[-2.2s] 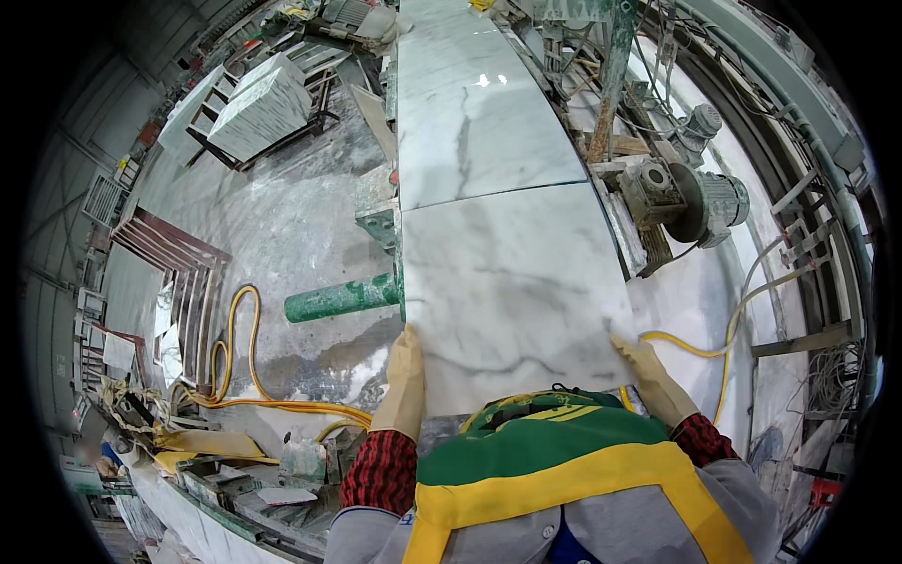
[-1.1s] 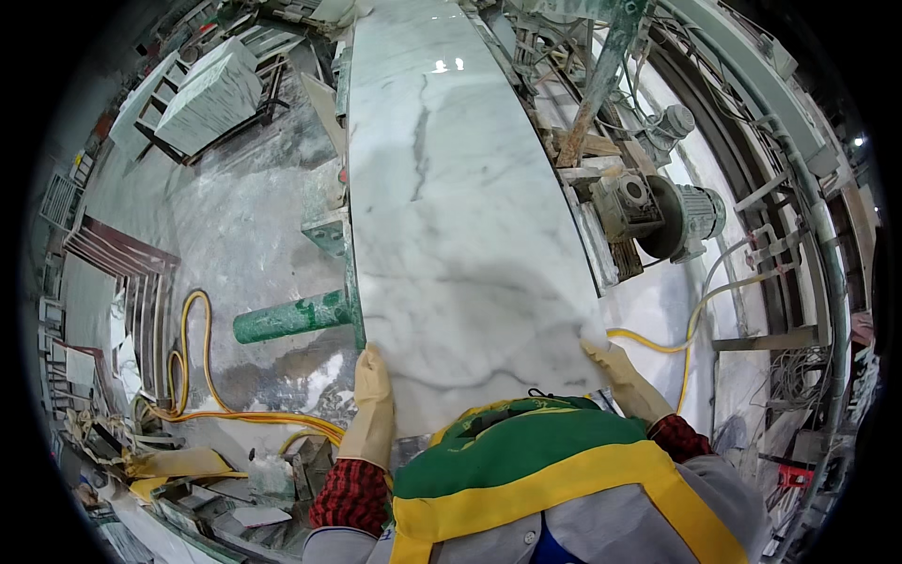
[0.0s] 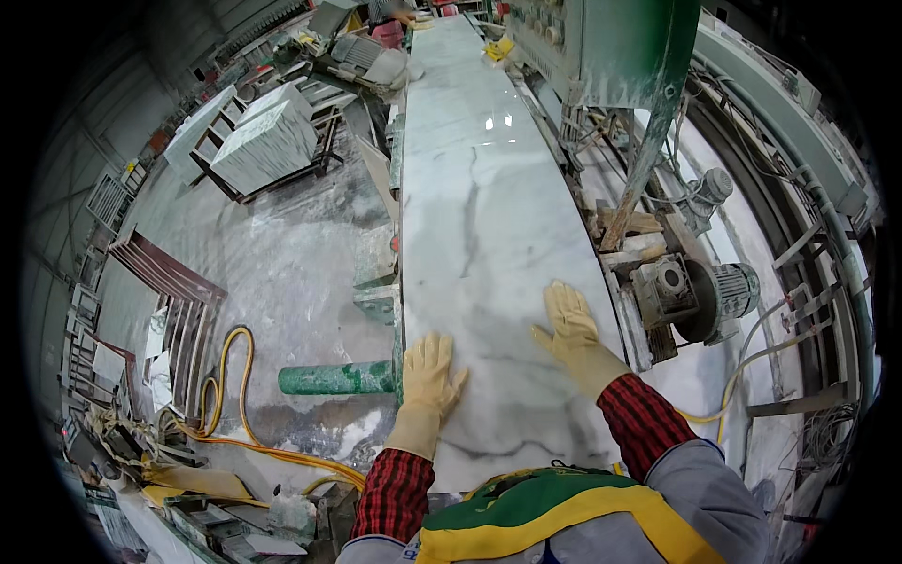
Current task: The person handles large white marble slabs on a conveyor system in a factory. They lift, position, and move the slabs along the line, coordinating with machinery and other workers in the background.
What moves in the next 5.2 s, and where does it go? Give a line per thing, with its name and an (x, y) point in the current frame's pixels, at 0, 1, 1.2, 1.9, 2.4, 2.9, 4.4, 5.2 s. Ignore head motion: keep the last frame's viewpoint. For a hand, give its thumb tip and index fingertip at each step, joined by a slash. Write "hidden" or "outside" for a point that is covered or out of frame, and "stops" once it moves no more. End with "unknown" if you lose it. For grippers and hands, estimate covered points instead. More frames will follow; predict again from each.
white marble slab with wavy dark vein: (507, 392) (495, 362) (498, 368) (506, 381) (520, 391) (502, 383) (473, 388) (488, 424)
left hand: (462, 371)/(444, 337) (484, 391)/(471, 355) (486, 471)/(478, 433) (466, 437)/(473, 416) (462, 431)/(468, 411) (463, 425)/(470, 403) outside outside
right hand: (534, 332)/(549, 288) (524, 279)/(535, 242) (525, 276)/(536, 238) (520, 311)/(521, 276) (499, 455)/(477, 405) (502, 424)/(483, 403) (524, 407)/(505, 382) (569, 486)/(574, 452)

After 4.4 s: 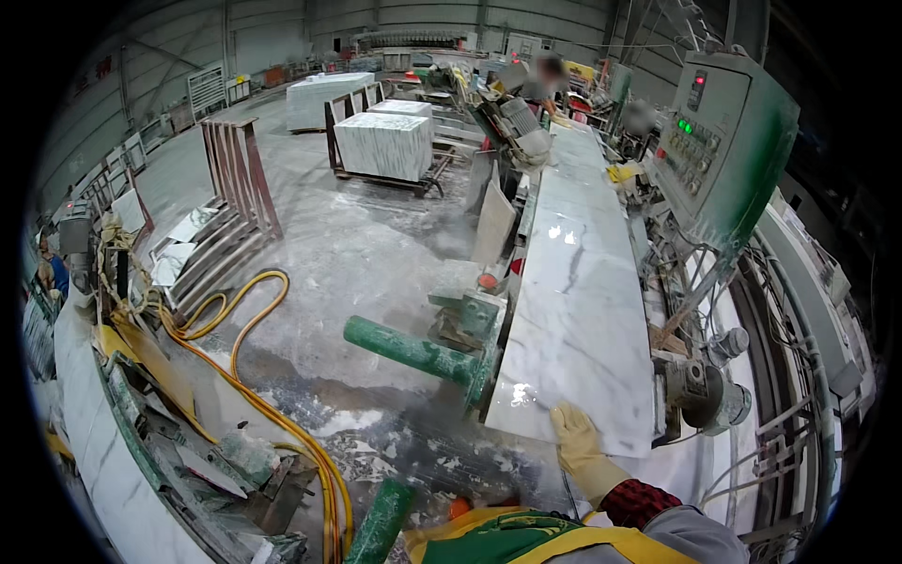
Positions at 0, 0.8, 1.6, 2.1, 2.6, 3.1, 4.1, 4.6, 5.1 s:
white marble slab with wavy dark vein: (578, 374) (526, 500) stops
white marble slab with faint mottling: (134, 515) (134, 515) (134, 515) outside outside outside outside outside outside
right hand: (559, 437)/(556, 409) (558, 528)/(573, 499) outside/(520, 558) outside outside outside/(207, 546) outside/(211, 550) outside outside

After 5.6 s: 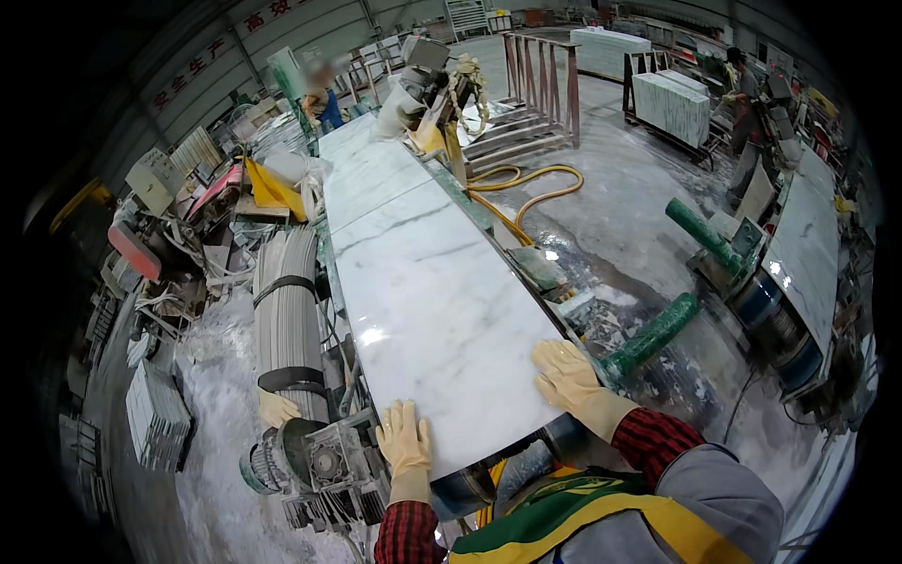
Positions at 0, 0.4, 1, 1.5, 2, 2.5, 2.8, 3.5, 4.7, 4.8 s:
white marble slab with faint mottling: (454, 360) (453, 361) (456, 363) (459, 361) (458, 372) (461, 375) (464, 371) (464, 374) (470, 383) (470, 383)
left hand: (423, 422)/(409, 403) (424, 426)/(408, 408) (422, 414)/(408, 395) (414, 399)/(401, 381) (411, 401)/(399, 384) (412, 403)/(399, 386) (415, 404)/(402, 386) (419, 407)/(406, 388) (420, 413)/(406, 396) (420, 414)/(407, 396)
right hand: (541, 378)/(537, 354) (533, 371)/(529, 346) (524, 363)/(519, 337) (526, 363)/(522, 338) (523, 364)/(520, 339) (526, 367)/(522, 344) (530, 367)/(526, 346) (535, 370)/(529, 349) (541, 379)/(535, 358) (541, 379)/(535, 358)

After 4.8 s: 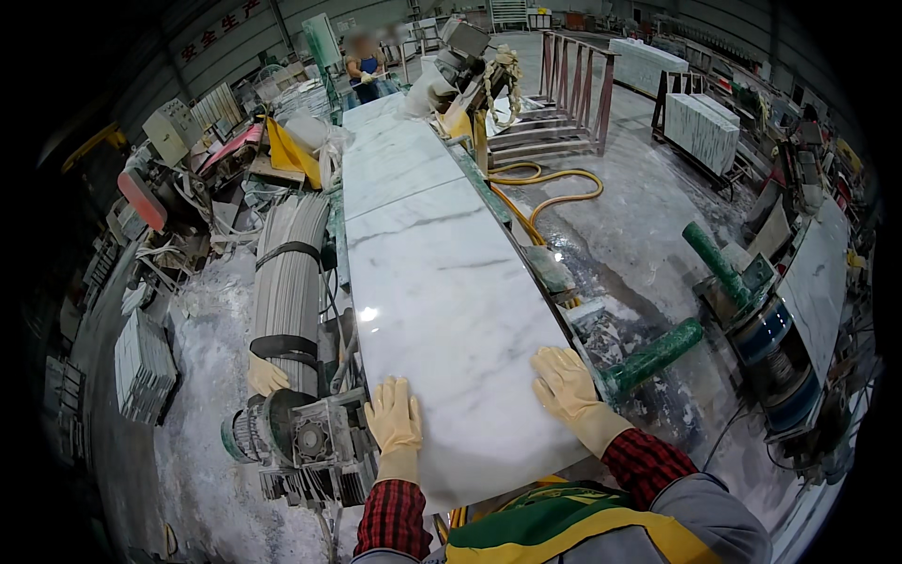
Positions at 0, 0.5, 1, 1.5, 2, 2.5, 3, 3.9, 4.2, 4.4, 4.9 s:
white marble slab with faint mottling: (468, 376) (470, 383) (471, 387) (472, 391) (475, 395) (488, 404) (491, 417) (486, 398) (573, 393) (647, 373) (748, 394)
left hand: (413, 400)/(401, 381) (414, 404)/(402, 384) (416, 407)/(403, 387) (417, 411)/(404, 391) (418, 415)/(406, 395) (418, 421)/(405, 400) (425, 426)/(409, 400) (411, 374)/(387, 357) (446, 404)/(432, 404) (540, 381)/(524, 383) (693, 359)/(672, 366)
right hand: (540, 382)/(538, 360) (542, 387)/(539, 364) (545, 390)/(542, 368) (545, 395)/(544, 372) (548, 398)/(546, 378) (590, 440)/(596, 412) (567, 490)/(565, 492) (577, 480)/(558, 480) (635, 445)/(631, 433) (702, 421)/(700, 405) (796, 408)/(793, 403)

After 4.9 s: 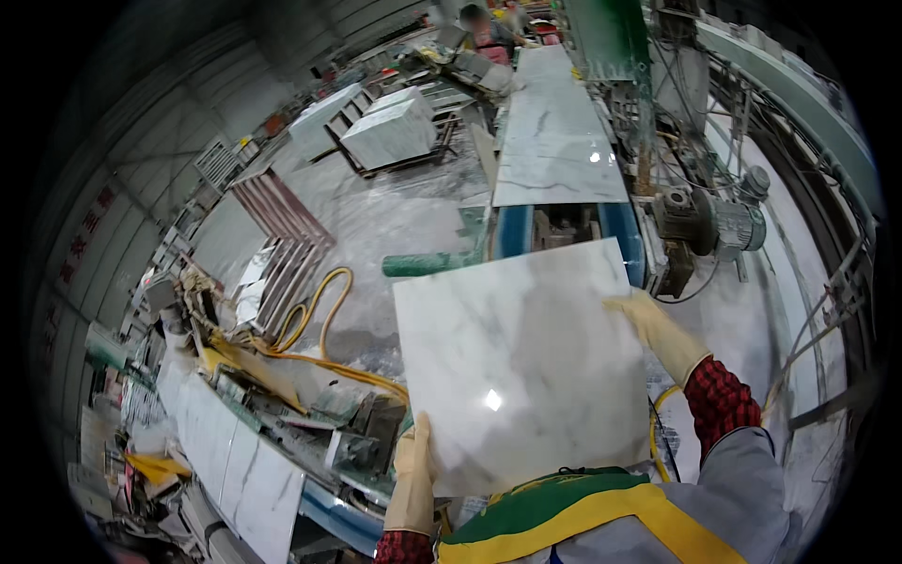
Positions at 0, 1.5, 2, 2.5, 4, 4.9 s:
white marble slab with faint mottling: (521, 367) (558, 267) (554, 257) (555, 260) (555, 246) (555, 241)
left hand: (423, 412)/(428, 422) (483, 288)/(483, 302) (485, 282)/(484, 295) (484, 278)/(482, 294) (469, 314)/(484, 312) (472, 303)/(490, 304)
right hand: (603, 301)/(600, 295) (645, 324)/(651, 335) (640, 310)/(649, 325) (640, 321)/(650, 330) (634, 295)/(653, 286) (550, 313)/(540, 296)

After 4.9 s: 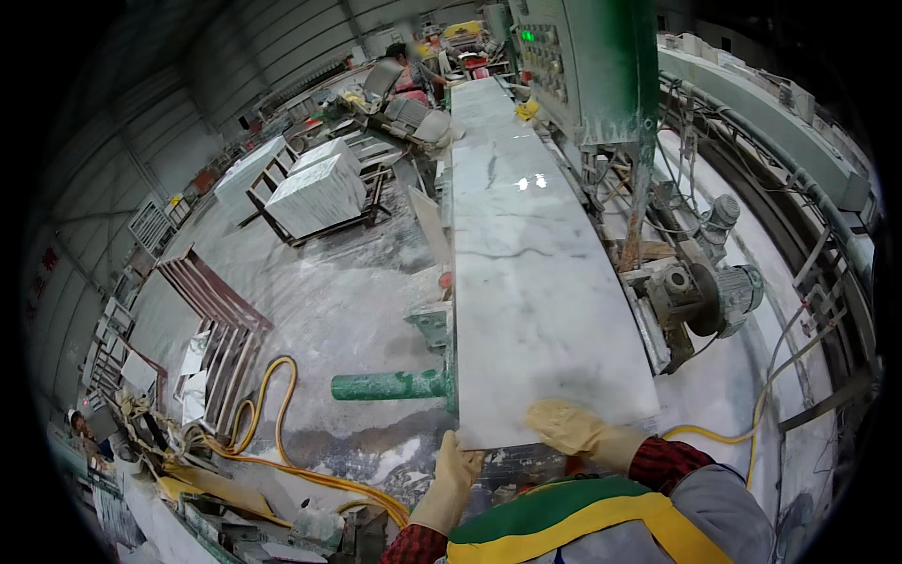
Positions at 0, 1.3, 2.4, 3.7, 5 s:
left hand: (450, 431)/(470, 427) outside outside outside outside
right hand: (545, 435)/(531, 418) (577, 421)/(565, 419) outside outside outside

